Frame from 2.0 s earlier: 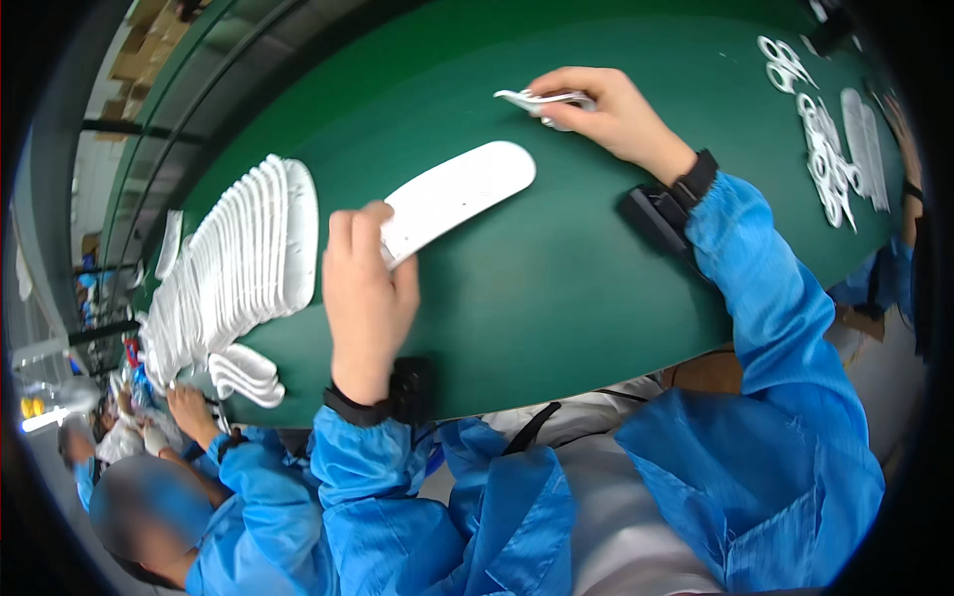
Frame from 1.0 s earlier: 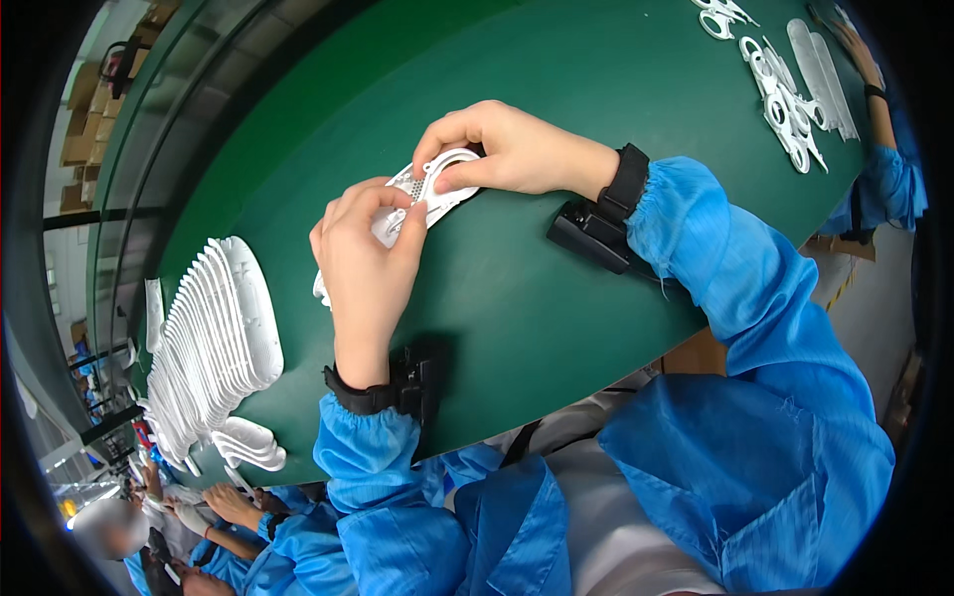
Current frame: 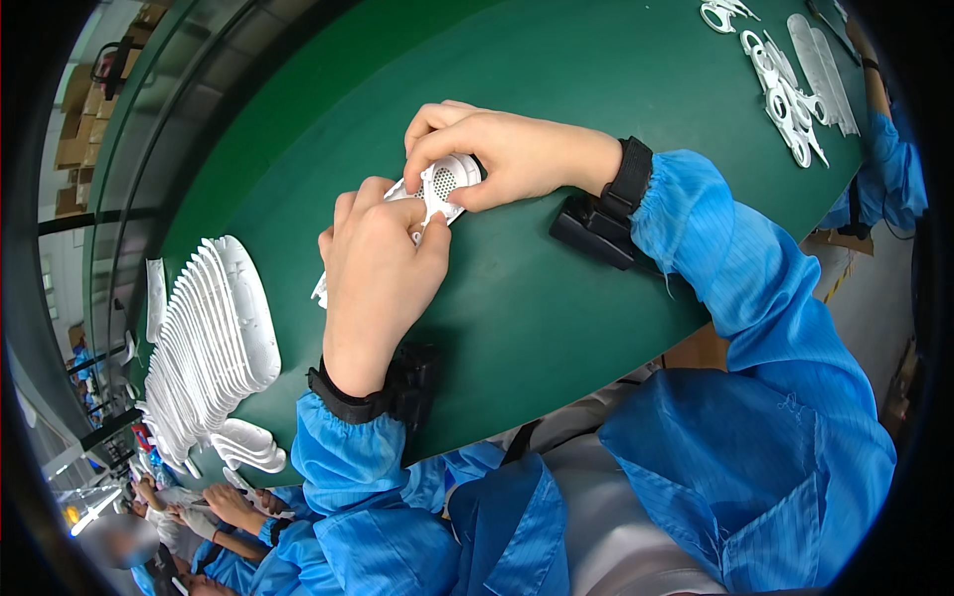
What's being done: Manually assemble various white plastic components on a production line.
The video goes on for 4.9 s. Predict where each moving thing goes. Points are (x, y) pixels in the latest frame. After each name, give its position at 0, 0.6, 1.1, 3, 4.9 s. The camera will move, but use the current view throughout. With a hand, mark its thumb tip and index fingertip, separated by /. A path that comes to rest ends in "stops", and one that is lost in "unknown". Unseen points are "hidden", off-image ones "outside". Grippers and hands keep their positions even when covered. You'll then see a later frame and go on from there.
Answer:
long white plastic shell with grille: (402, 218) (401, 213) (402, 215) (392, 205) outside
left hand: (436, 222)/(423, 226) (432, 219)/(401, 206) (438, 223)/(413, 236) (298, 196)/(274, 150) (469, 403)/(450, 402)
right hand: (453, 194)/(420, 185) (459, 195)/(418, 170) (464, 203)/(442, 175) (435, 178)/(442, 165) (771, 53)/(791, 30)

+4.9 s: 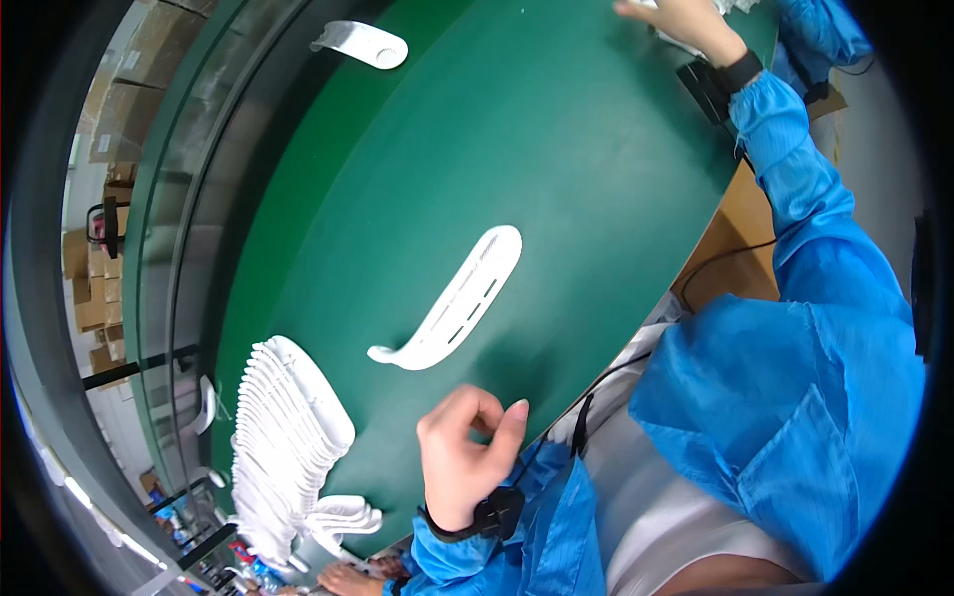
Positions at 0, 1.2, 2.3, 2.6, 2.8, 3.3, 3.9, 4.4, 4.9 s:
long white plastic shell with grille: (459, 302) (387, 337) (407, 336) (414, 338) (414, 338) (392, 331) (337, 48) (337, 48) hidden
white plastic ring bracket: hidden (552, 128) (437, 318) (438, 324) (436, 326) hidden hidden hidden hidden
long white plastic shell with grille: hidden hidden (348, 406) (348, 406) (348, 406) (377, 385) (403, 366) (451, 328) (418, 340)
white plastic ring bracket: hidden hidden hidden hidden hidden hidden hidden (626, 29) (486, 139)
left hand: (502, 405)/(488, 410) (387, 311)/(374, 295) (435, 348)/(423, 350) (440, 349)/(416, 340) (432, 343)/(403, 330) (394, 373)/(368, 365) (417, 428)/(373, 419) (458, 317)/(436, 304) (439, 314)/(403, 288)
right hand: outside (539, 92)/(523, 87) (455, 314)/(438, 293) (452, 323)/(426, 304) (455, 321)/(428, 307) (420, 280)/(430, 264) (402, 103)/(390, 98) (624, 46)/(606, 15) (462, 134)/(445, 124)

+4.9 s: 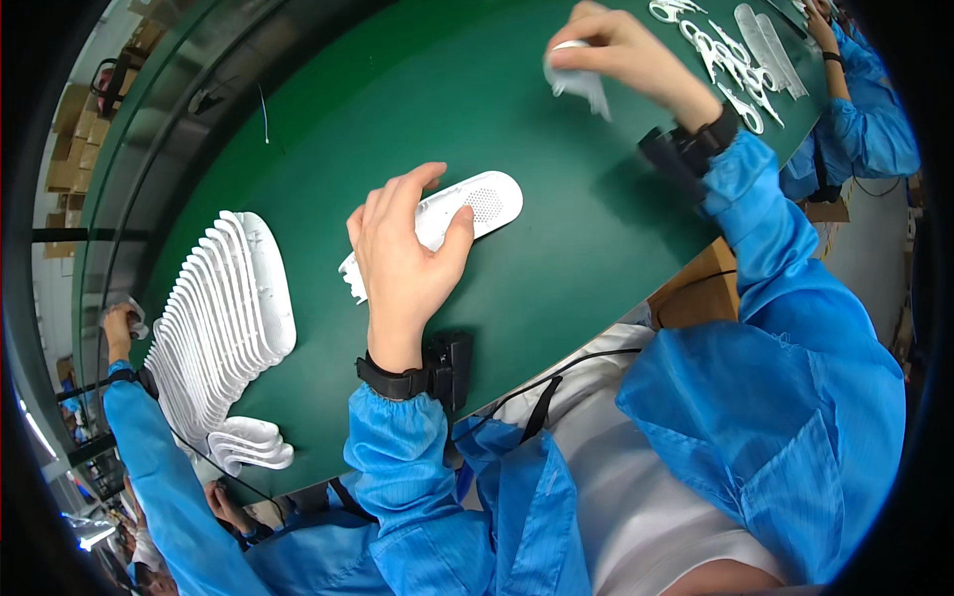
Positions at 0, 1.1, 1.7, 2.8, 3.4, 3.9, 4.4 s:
long white plastic shell with grille: (440, 223) (466, 215) (455, 222) (462, 225) (392, 140) (358, 0) (358, 0)
white plastic ring bracket: (577, 77) (489, 211) (477, 222) (478, 220) hidden hidden hidden
left hand: (463, 214)/(436, 173) (455, 253)/(446, 242) (467, 258)/(446, 233) (472, 238)/(444, 219) (432, 175)/(406, 146) (435, 175)/(429, 169) (456, 187)/(450, 180)
right hand: (561, 62)/(545, 50) (509, 221)/(488, 202) (501, 228)/(473, 192) (499, 229)/(477, 193) (472, 104)/(477, 106) (489, 21)/outside (769, 96)/(770, 83)

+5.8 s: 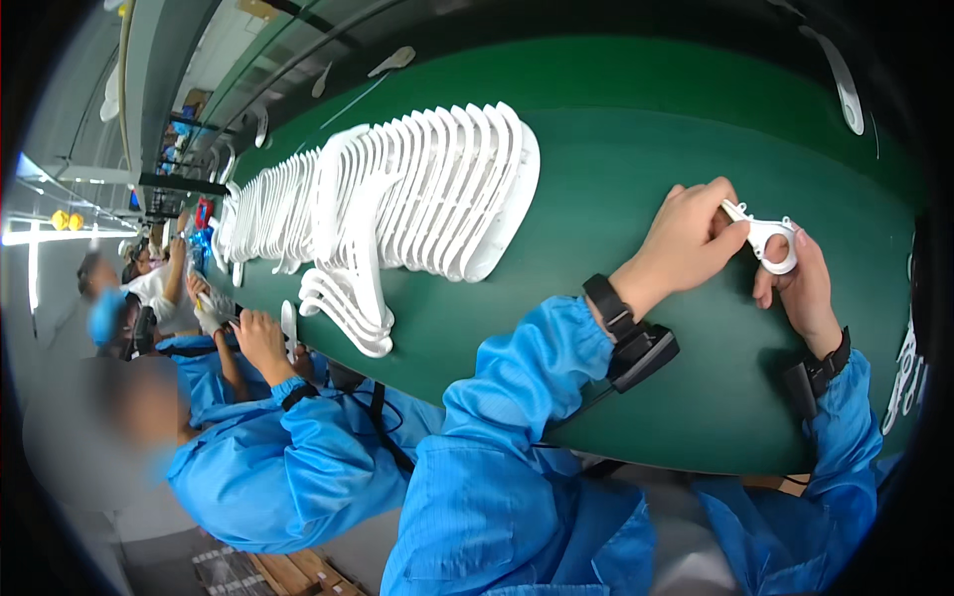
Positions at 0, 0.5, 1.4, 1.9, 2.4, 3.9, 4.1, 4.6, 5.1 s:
white plastic ring bracket: (763, 235) (764, 236) (760, 258) stops
left hand: (740, 223)/(727, 215) (745, 237)/(719, 240) (744, 265)/(708, 268) (752, 268)/(716, 267) (752, 268)/(720, 264) stops
right hand: (799, 227)/(770, 255) (798, 223)/(774, 240) (757, 266)/(753, 270) (760, 261)/(759, 265) (761, 263)/(759, 269) (759, 264)/(758, 272) (756, 262)/(756, 271) (751, 262)/(747, 258) (757, 263)/(752, 262)

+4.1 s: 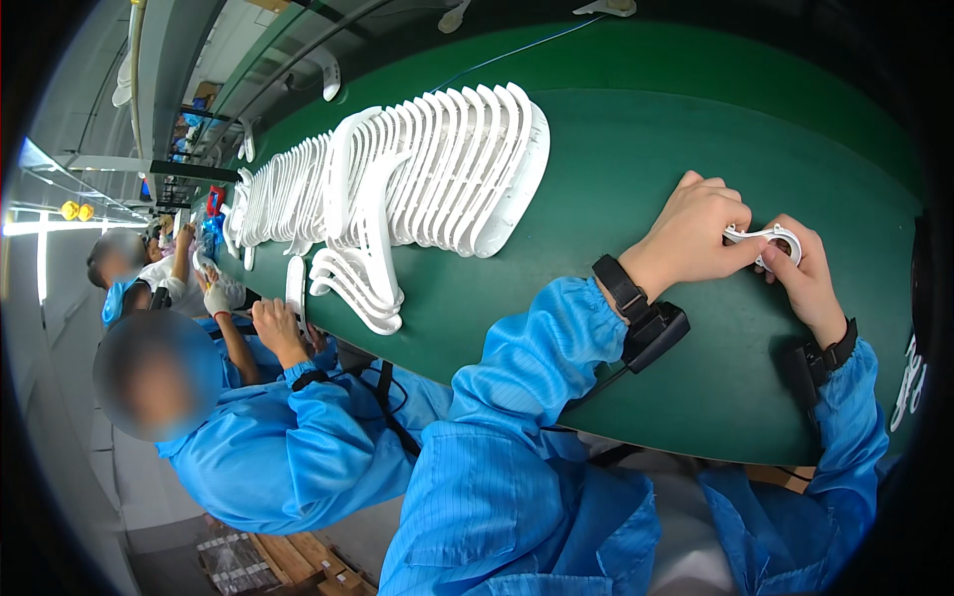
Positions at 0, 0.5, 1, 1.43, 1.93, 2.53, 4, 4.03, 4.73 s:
white plastic ring bracket: (768, 237) (763, 236) (769, 237) (762, 236) (762, 236) (763, 212) (731, 247) (725, 246) (710, 240)
long white plastic shell with grille: hidden hidden hidden hidden hidden (565, 248) (729, 244) (724, 244) (707, 242)
left hand: (757, 249)/(725, 246) (751, 244)/(728, 243) (756, 245)/(730, 244) (750, 244)/(723, 242) (751, 245)/(721, 243) (733, 269)/(745, 233) (702, 257)/(693, 251) (707, 259)/(698, 253) (698, 248)/(686, 218)
right hand: (762, 245)/(762, 254) (756, 244)/(752, 240) (762, 245)/(758, 245) (755, 244)/(752, 245) (754, 243)/(753, 243) (765, 215)/(762, 214) (726, 261)/(728, 235) (729, 263)/(732, 236) (712, 244)/(712, 222)

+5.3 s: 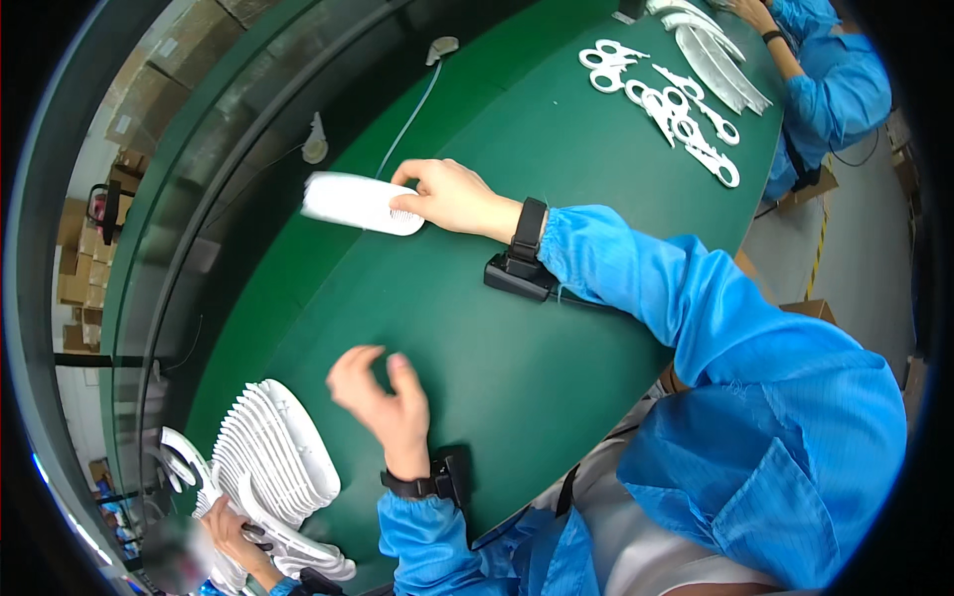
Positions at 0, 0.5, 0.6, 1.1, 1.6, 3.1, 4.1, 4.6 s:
long white plastic shell with grille: (362, 203) (358, 133) stops
white plastic ring bracket: hidden hidden hidden hidden (523, 173) (469, 238) (468, 255) (458, 223)
left hand: (393, 358)/(370, 348) (390, 349)/(373, 337) (403, 344)/(382, 331) (420, 335)/(397, 325) (414, 355)/(393, 340) unknown
right hand: (393, 208)/(400, 192) (552, 136)/(544, 119) (648, 108)/(651, 85) (705, 90)/(700, 78) (545, 168)/(512, 161) (469, 250)/(459, 237) (473, 255)/(456, 245) (460, 244)/(460, 240)

